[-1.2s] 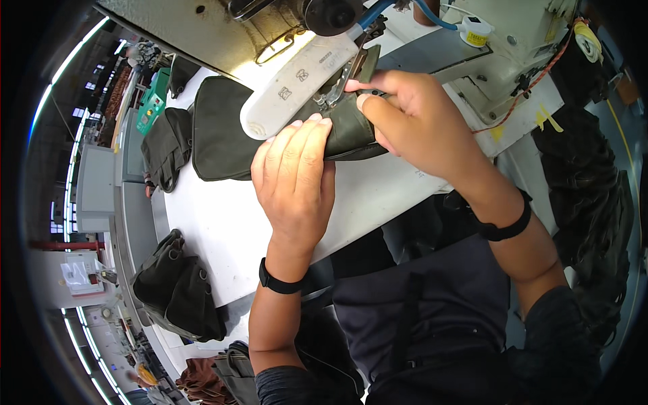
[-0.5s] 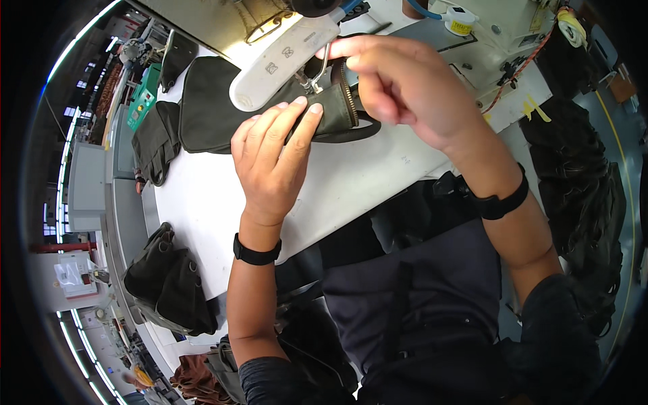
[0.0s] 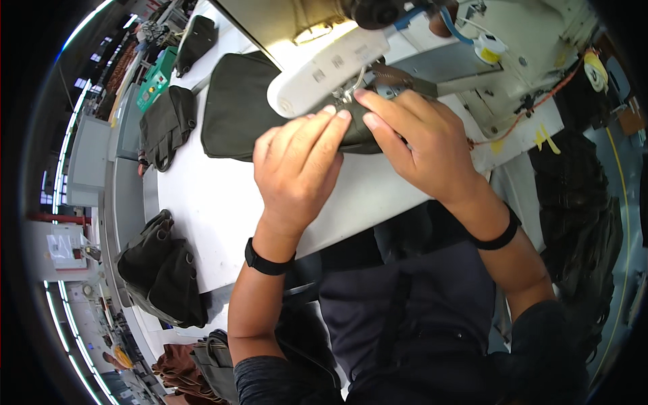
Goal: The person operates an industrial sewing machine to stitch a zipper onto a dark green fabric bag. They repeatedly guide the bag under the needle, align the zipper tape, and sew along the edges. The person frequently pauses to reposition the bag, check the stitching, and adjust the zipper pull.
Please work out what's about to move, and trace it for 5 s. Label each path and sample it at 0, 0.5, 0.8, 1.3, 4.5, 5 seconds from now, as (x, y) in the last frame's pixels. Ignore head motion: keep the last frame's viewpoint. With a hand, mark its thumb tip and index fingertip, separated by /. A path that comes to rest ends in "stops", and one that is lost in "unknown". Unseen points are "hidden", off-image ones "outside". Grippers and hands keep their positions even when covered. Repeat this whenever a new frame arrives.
left hand: (324, 146)/(345, 117) (325, 150)/(347, 118) (325, 149)/(342, 116) (323, 149)/(341, 116) (320, 144)/(342, 112) (368, 163)/(333, 107)
right hand: (372, 121)/(362, 97) (373, 123)/(367, 98) (378, 118)/(366, 94) (419, 133)/(413, 97) unknown

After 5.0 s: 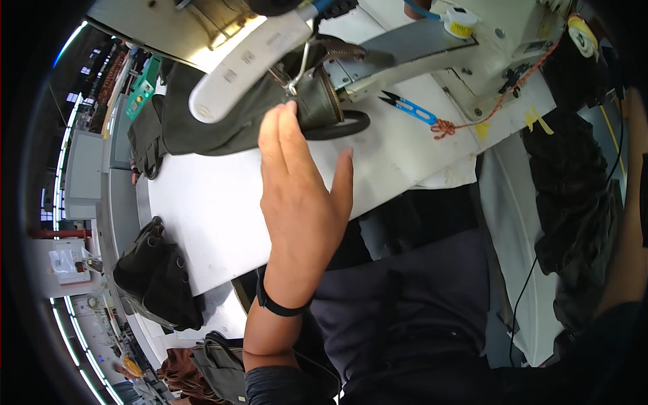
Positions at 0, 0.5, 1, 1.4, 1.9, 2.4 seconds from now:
dark green zippered fabric bag: (253, 106) (331, 57) (340, 58) stops
left hand: (342, 151)/(295, 95) (298, 130)/(290, 92) (286, 131)/(296, 92) (295, 129)/(301, 97) (292, 130)/(301, 94) (290, 124)/(299, 88)

